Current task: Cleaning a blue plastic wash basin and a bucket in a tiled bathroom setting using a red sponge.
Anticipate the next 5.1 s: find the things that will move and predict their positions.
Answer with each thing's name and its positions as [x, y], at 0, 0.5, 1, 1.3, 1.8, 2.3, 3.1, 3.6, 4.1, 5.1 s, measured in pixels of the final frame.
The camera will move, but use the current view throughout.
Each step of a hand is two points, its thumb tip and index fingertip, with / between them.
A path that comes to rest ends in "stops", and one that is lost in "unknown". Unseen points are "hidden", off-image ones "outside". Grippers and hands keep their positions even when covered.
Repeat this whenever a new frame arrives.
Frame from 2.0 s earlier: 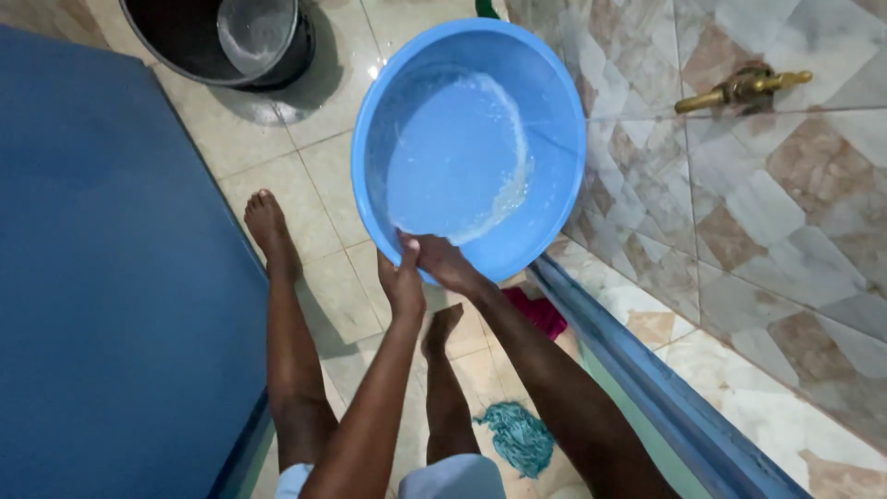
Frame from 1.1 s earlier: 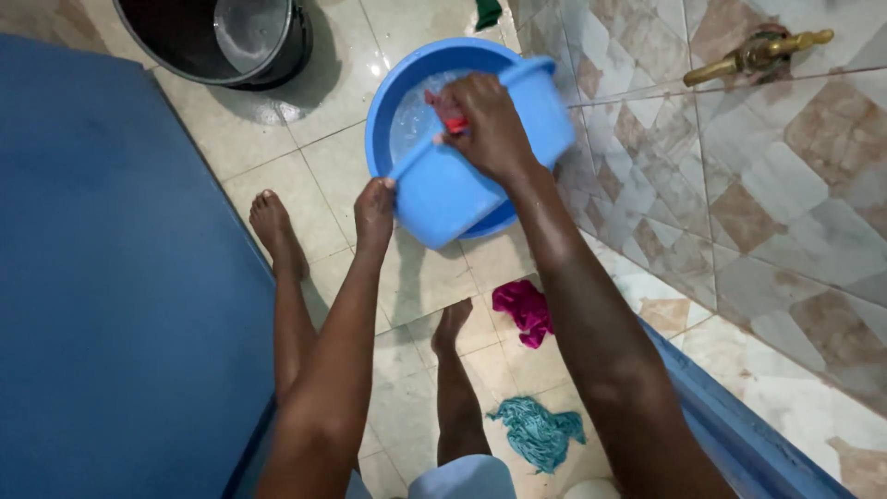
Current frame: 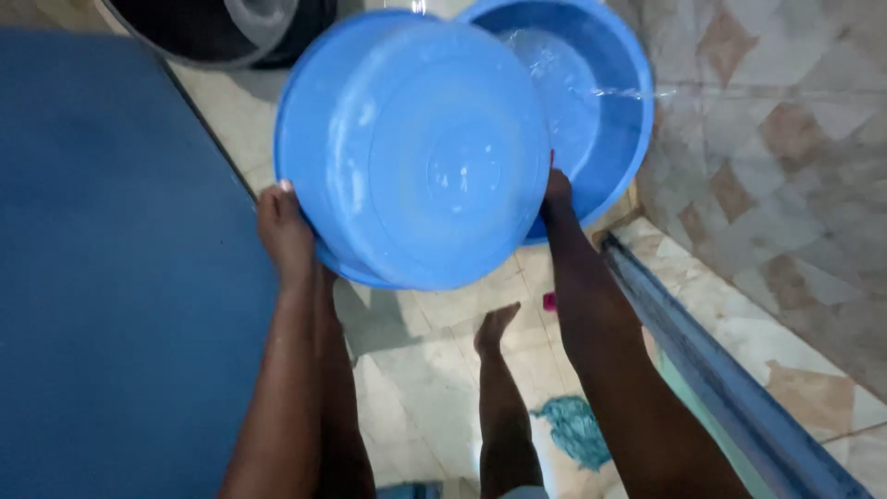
blue plastic basin with white residue ring: [413, 152] [449, 186] [484, 215] [492, 212] [493, 230] [439, 237] [395, 161] [409, 150] [446, 202] [458, 207]
red sponge: [552, 159] hidden hidden hidden hidden hidden hidden [558, 115] [472, 58] [441, 189]
left hand: [288, 189]/[301, 202] [333, 225]/[343, 227] [380, 251]/[396, 259] [391, 253]/[405, 259] [398, 270]/[408, 277] [315, 254]/[320, 249] [279, 170]/[294, 187] [280, 168]/[296, 186] [325, 209]/[332, 224] [336, 226]/[356, 243]
right hand: [534, 185]/[544, 174] [760, 203]/[774, 197] unknown

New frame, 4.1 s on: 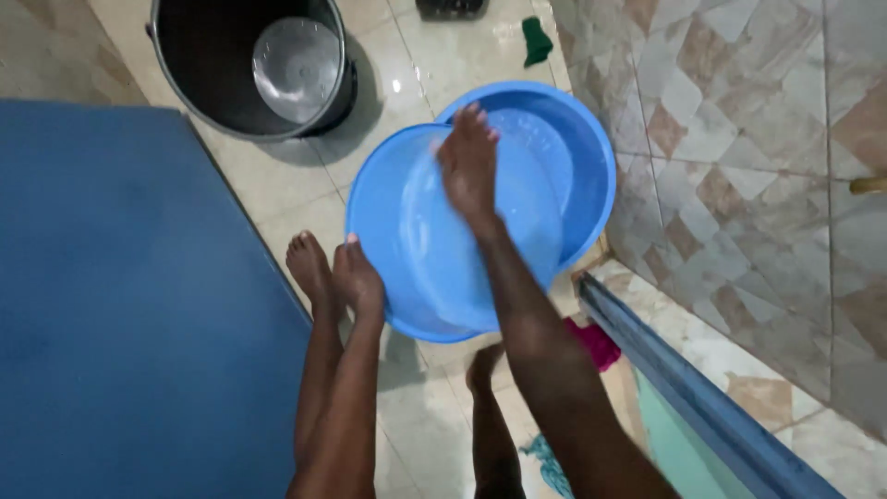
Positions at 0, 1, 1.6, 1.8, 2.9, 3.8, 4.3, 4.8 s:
blue plastic basin with white residue ring: [453, 231] [463, 235] [470, 222] [470, 204] [529, 193] [489, 220] [359, 249] [227, 390]
blue plastic wash basin: [554, 155] [554, 155] [554, 155] [554, 155] [554, 155] [554, 155] [540, 185] [543, 237]
red sponge: [478, 122] [458, 220] [536, 268] [493, 182] hidden [612, 292] [568, 259] [598, 273]
left hand: [354, 239]/[357, 252] [363, 253]/[377, 267] [371, 245]/[387, 259] [380, 237]/[391, 253] [502, 241]/[491, 237] [410, 299]/[409, 293] [320, 361]/[313, 351] outside
right hand: [433, 161]/[458, 123] [422, 248]/[437, 203] [491, 282]/[520, 252] [443, 219]/[473, 166] [536, 132]/[547, 117] [624, 255]/[614, 262] [567, 240]/[569, 243] [598, 250]/[605, 251]

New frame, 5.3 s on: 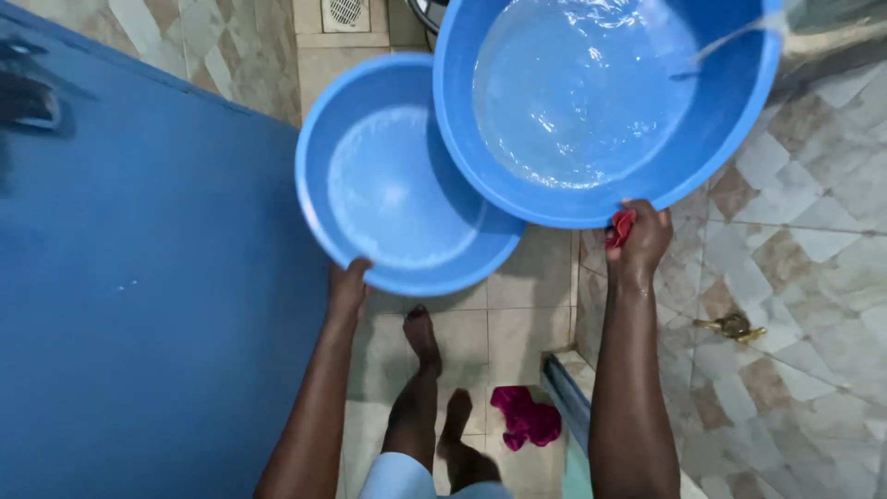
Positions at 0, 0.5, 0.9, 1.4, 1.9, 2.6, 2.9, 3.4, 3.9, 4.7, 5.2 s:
blue plastic basin with white residue ring: [409, 177] [338, 173] hidden hidden hidden hidden hidden hidden hidden hidden hidden
blue plastic wash basin: [603, 76] [460, 56] [418, 78] [400, 76] [374, 69] outside outside outside outside outside outside
red sponge: [621, 227] [572, 203] [535, 209] [541, 219] [535, 115] [630, 41] [535, 146] [489, 196] [488, 177] [621, 239] [626, 107]
black plastic bucket: outside outside outside outside outside outside outside outside outside [567, 143] outside
black ring-shaped bucket wringer frame: [423, 14] [423, 14] [423, 14] [423, 14] [489, 34] outside [441, 95] [420, 182] [422, 169] [570, 147] outside
left hand: [367, 264]/[360, 244] [376, 207]/[371, 190] [359, 231]/[367, 232] [357, 255]/[358, 247] [353, 260]/[344, 245] [405, 113]/[380, 92] [355, 119]/[377, 121] [371, 216]/[374, 221] [378, 211]/[374, 211] [417, 113]/[414, 111] [458, 25]/outside
right hand: [629, 203]/[634, 197] [563, 177]/[568, 181] [524, 182]/[548, 175] [534, 189]/[541, 174] [542, 87]/[545, 100] outside/[637, 3] [523, 113]/[522, 126] [478, 177]/[482, 180] [470, 163]/[485, 165] [614, 209]/[620, 186] [641, 73]/[661, 58]

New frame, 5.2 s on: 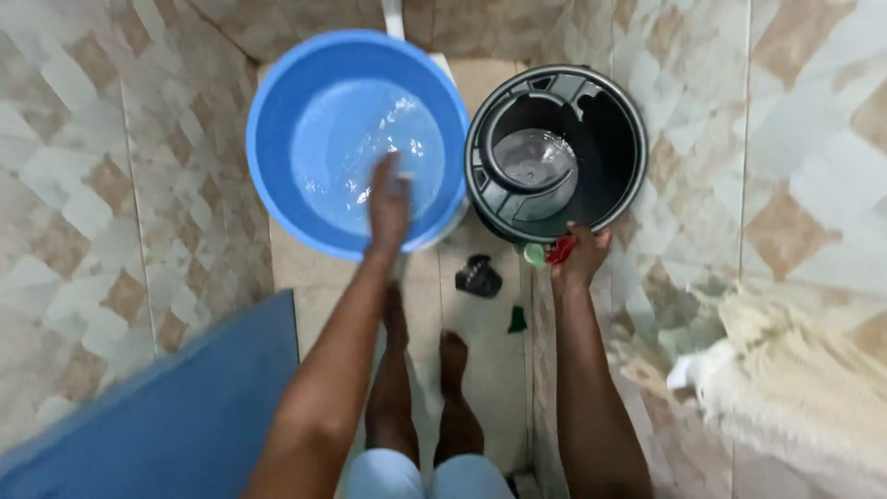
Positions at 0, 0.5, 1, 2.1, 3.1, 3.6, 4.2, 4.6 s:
blue plastic wash basin: [360, 143] [360, 143] [360, 143] [360, 143] [388, 158] [370, 147] stops
red sponge: [560, 249] [554, 157] [534, 159] [501, 191] [488, 207] [512, 228] [525, 348] [514, 332]
black plastic bucket: [556, 154] [553, 39] [536, 51] [510, 85] [512, 55] stops
black ring-shaped bucket wringer frame: [556, 154] [547, 58] [528, 68] [506, 92] [511, 57] stops
black perforated wringer cone: [478, 277] [478, 277] [478, 277] [478, 277] [478, 277] [478, 277] [483, 272] [500, 255]
left hand: [405, 178]/[387, 156] [477, 90]/[468, 45] [487, 76]/[477, 76] [461, 103]/[459, 94] [441, 107]/[432, 83] [502, 178]/[513, 147] [477, 285]/[468, 270] [500, 278]/[502, 272]
right hand: [571, 221]/[588, 207] [564, 131]/[580, 126] [543, 138]/[553, 133] [503, 164]/[500, 180] [482, 187]/[489, 179] [506, 203]/[510, 192] [524, 327]/[541, 322] [521, 312]/[525, 315]

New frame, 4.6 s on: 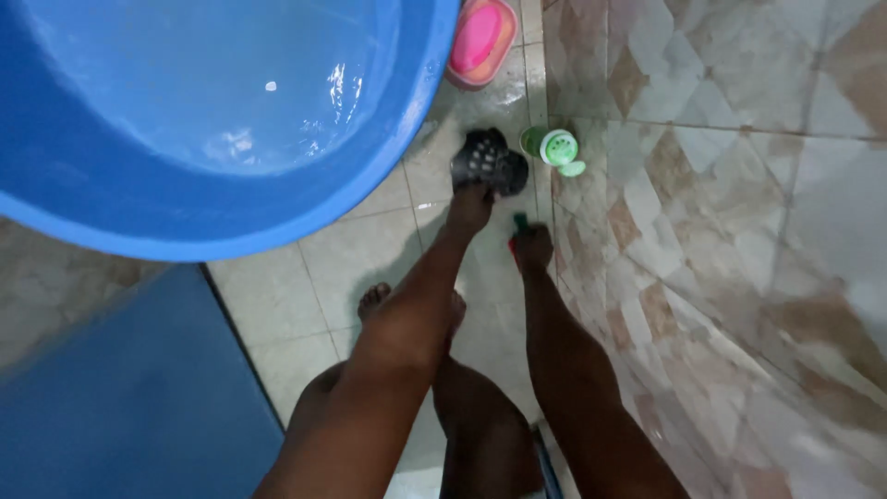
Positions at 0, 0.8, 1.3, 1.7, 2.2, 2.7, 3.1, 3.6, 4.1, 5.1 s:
blue plastic wash basin: [201, 62] [201, 62] [201, 62] [201, 62] [309, 31] outside outside [373, 18] [367, 26] outside
red sponge: [514, 249] [574, 60] outside outside [363, 53] [304, 86] [407, 23] [510, 12] outside [387, 10]
black perforated wringer cone: [488, 164] outside outside outside stops
green scouring pad: [521, 223] outside outside hidden hidden hidden hidden hidden hidden hidden
left hand: [491, 192]/[493, 184] [563, 19]/outside outside outside [201, 136]/[126, 63] [258, 120]/[176, 44] [252, 119]/[162, 38] [388, 163]/[327, 47] [380, 166]/[332, 60] [370, 107]/[319, 29]
right hand: [521, 227]/[525, 228] [594, 4]/outside outside outside [399, 51]/outside [317, 103]/[313, 47] [361, 76]/[379, 13] [427, 45]/outside [354, 58]/[337, 3] [390, 44]/outside

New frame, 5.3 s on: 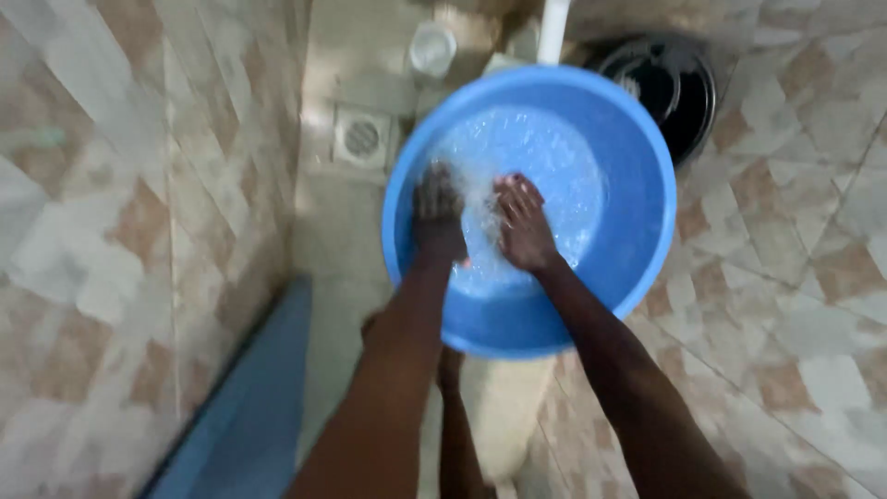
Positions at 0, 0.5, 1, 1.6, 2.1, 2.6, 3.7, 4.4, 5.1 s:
blue plastic wash basin: [529, 211] [517, 228] [511, 223] stops
red sponge: [513, 186] [516, 207] [487, 222] [461, 236] [480, 243] [459, 186] [465, 249] hidden hidden
left hand: [464, 264]/[458, 187] [453, 269]/[448, 183] [441, 249]/[447, 196] [462, 249]/[467, 237] [472, 244]/[470, 236] [437, 201]/[433, 184] [448, 192]/[458, 229] [457, 209]/[468, 198] [424, 202]/[465, 209]
right hand: [507, 213]/[518, 177] [479, 218]/[502, 189] [463, 230]/[471, 194] [458, 240]/[477, 228] [502, 246]/[511, 225] [496, 199]/[488, 188] [485, 216]/[490, 235] [464, 234]/[455, 206] [457, 229]/[460, 203]

